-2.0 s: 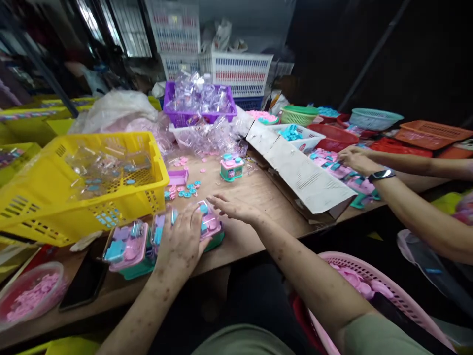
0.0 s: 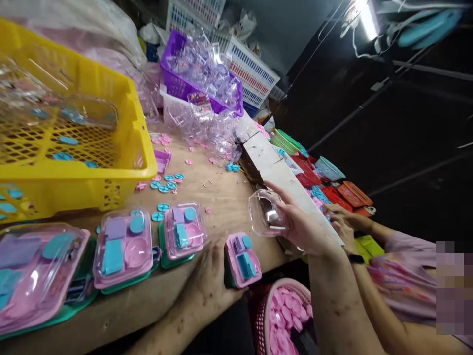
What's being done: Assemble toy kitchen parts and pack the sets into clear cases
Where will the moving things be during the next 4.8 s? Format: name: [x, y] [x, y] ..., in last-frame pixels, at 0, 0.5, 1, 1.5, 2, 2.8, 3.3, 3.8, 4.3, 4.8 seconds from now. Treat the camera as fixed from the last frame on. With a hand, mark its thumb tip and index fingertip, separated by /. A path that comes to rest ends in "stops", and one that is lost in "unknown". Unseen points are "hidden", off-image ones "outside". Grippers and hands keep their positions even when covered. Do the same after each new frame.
clear plastic lid: [268, 213] [248, 259] [246, 256] [256, 251] [262, 257] [248, 256] [244, 257] [244, 257] [245, 259] [250, 259]
left hand: [236, 282]/[229, 235] [240, 284]/[230, 236] [244, 289]/[232, 236] [248, 291]/[233, 238] [249, 290]/[234, 237] [246, 289]/[232, 237] [246, 291]/[233, 237] [246, 291]/[232, 238] [243, 292]/[233, 238] [236, 259]/[233, 236]
right hand: [271, 200]/[262, 184] [248, 249]/[237, 226] [243, 242]/[240, 234] [250, 234]/[242, 230] [259, 236]/[245, 230] [238, 243]/[238, 231] [234, 243]/[236, 233] [236, 243]/[238, 232] [233, 245]/[236, 235] [237, 248]/[238, 235]

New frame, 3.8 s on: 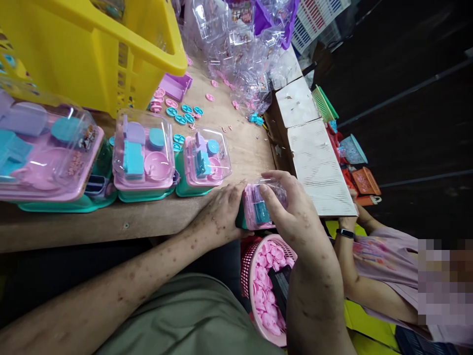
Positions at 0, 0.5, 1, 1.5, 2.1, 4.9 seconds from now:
left hand: [252, 232]/[251, 183] [249, 232]/[251, 184] [252, 202]/[251, 183] [248, 200]/[250, 185] [248, 202]/[252, 187] unknown
right hand: [262, 184]/[262, 178] [258, 186]/[260, 179] [261, 190]/[261, 180] [261, 192]/[263, 181] [266, 193]/[265, 183] unknown

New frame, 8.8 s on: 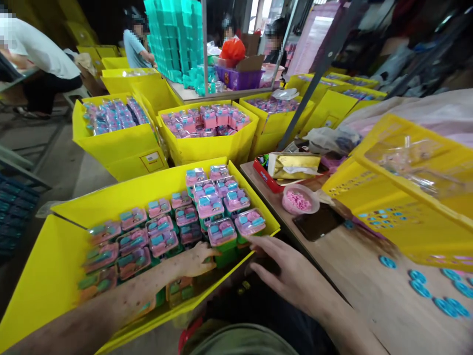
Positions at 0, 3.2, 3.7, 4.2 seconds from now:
small bowl of pink pins: [300, 200] [300, 200] [332, 220] [370, 244]
left hand: [218, 266]/[221, 259] [404, 306]/[379, 290] unknown

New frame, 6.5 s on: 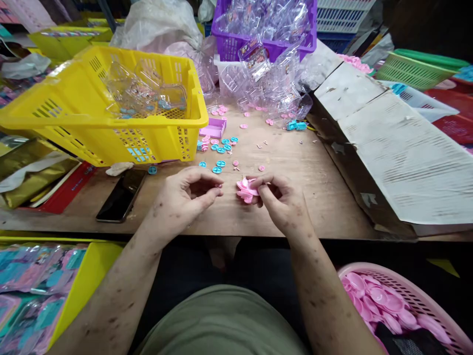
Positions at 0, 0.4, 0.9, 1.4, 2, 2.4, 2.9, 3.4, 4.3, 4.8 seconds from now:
handful of pink oval dishes: [247, 190] [236, 190] stops
pink oval dish: hidden [245, 215] [245, 225] [238, 220] [226, 209] stops
pink oval dish: hidden hidden hidden hidden [252, 179] [250, 175] [232, 202] [222, 222] [232, 242] [233, 249]
left hand: [224, 190]/[223, 185] [235, 207]/[237, 203] [241, 224]/[237, 217] [236, 221]/[235, 220] [190, 187]/[190, 187] [189, 186]/[189, 189] [201, 185]/[198, 187] [208, 215]/[211, 186] [219, 234]/[220, 216] [220, 246]/[217, 241]
right hand: [253, 184]/[252, 186] [238, 224]/[239, 224] [238, 239]/[239, 235] [231, 231]/[233, 233] [253, 187]/[245, 179] [249, 178]/[249, 180] [230, 207]/[232, 210] [225, 229]/[218, 230] [225, 257]/[227, 253] [226, 265]/[229, 260]

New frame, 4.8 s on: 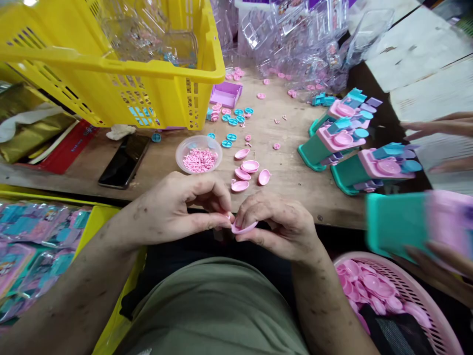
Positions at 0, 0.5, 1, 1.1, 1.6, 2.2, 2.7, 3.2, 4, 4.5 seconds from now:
pink oval dish: [244, 227] [233, 173] [220, 172] stops
pink oval dish: hidden hidden [253, 166] [254, 164] [262, 166] [256, 176] [244, 211] [247, 232] [246, 220] [234, 205]
left hand: [229, 223]/[225, 217] [224, 170]/[225, 172] [203, 157]/[208, 153] unknown
right hand: [235, 243]/[239, 238] [261, 171]/[253, 162] [252, 170]/[255, 173] [254, 168]/[257, 171] [262, 169]/[259, 169] [255, 184]/[255, 186] [238, 222]/[243, 221] [244, 246]/[246, 244] [242, 235]/[244, 230] [233, 218]/[236, 215]

